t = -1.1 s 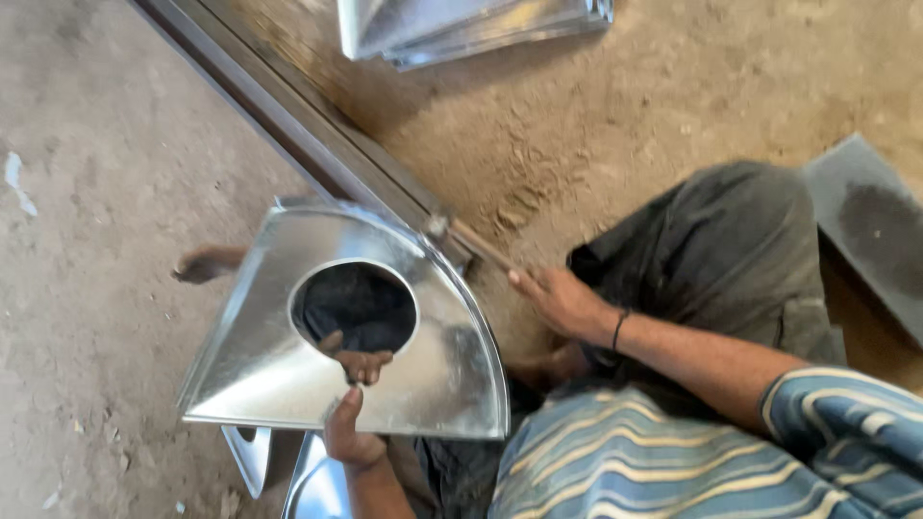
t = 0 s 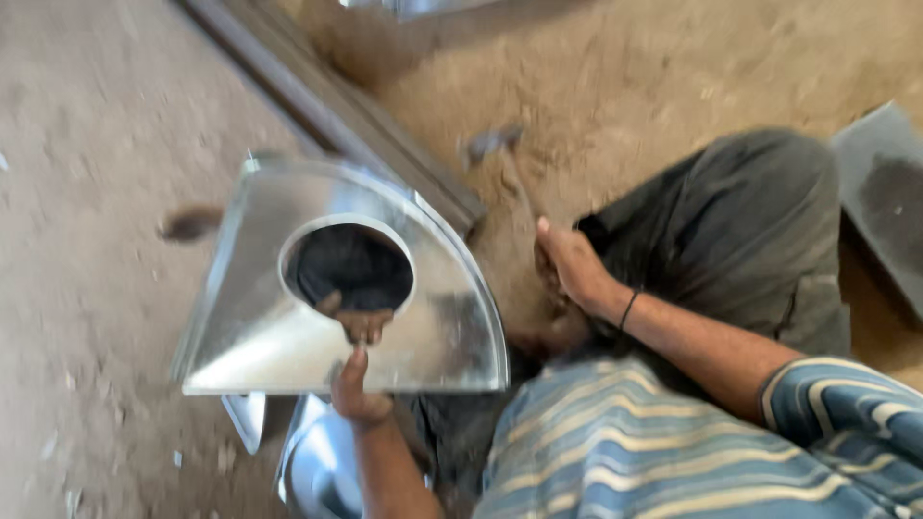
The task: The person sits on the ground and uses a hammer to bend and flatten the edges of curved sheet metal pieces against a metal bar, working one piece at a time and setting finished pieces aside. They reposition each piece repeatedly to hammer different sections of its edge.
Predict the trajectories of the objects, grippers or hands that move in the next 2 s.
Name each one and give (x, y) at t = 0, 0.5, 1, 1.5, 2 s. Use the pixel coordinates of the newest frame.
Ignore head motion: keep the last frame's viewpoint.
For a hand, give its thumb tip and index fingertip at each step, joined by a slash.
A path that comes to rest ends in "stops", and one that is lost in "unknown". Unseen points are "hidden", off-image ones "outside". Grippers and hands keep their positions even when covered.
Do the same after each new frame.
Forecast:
wooden-handled hammer: (522, 199) (499, 217) (511, 211) (513, 213) (503, 242)
right hand: (541, 231)/(546, 269) (523, 242)/(540, 279) (527, 237)/(542, 278) (536, 246)/(550, 282) (524, 253)/(540, 288)

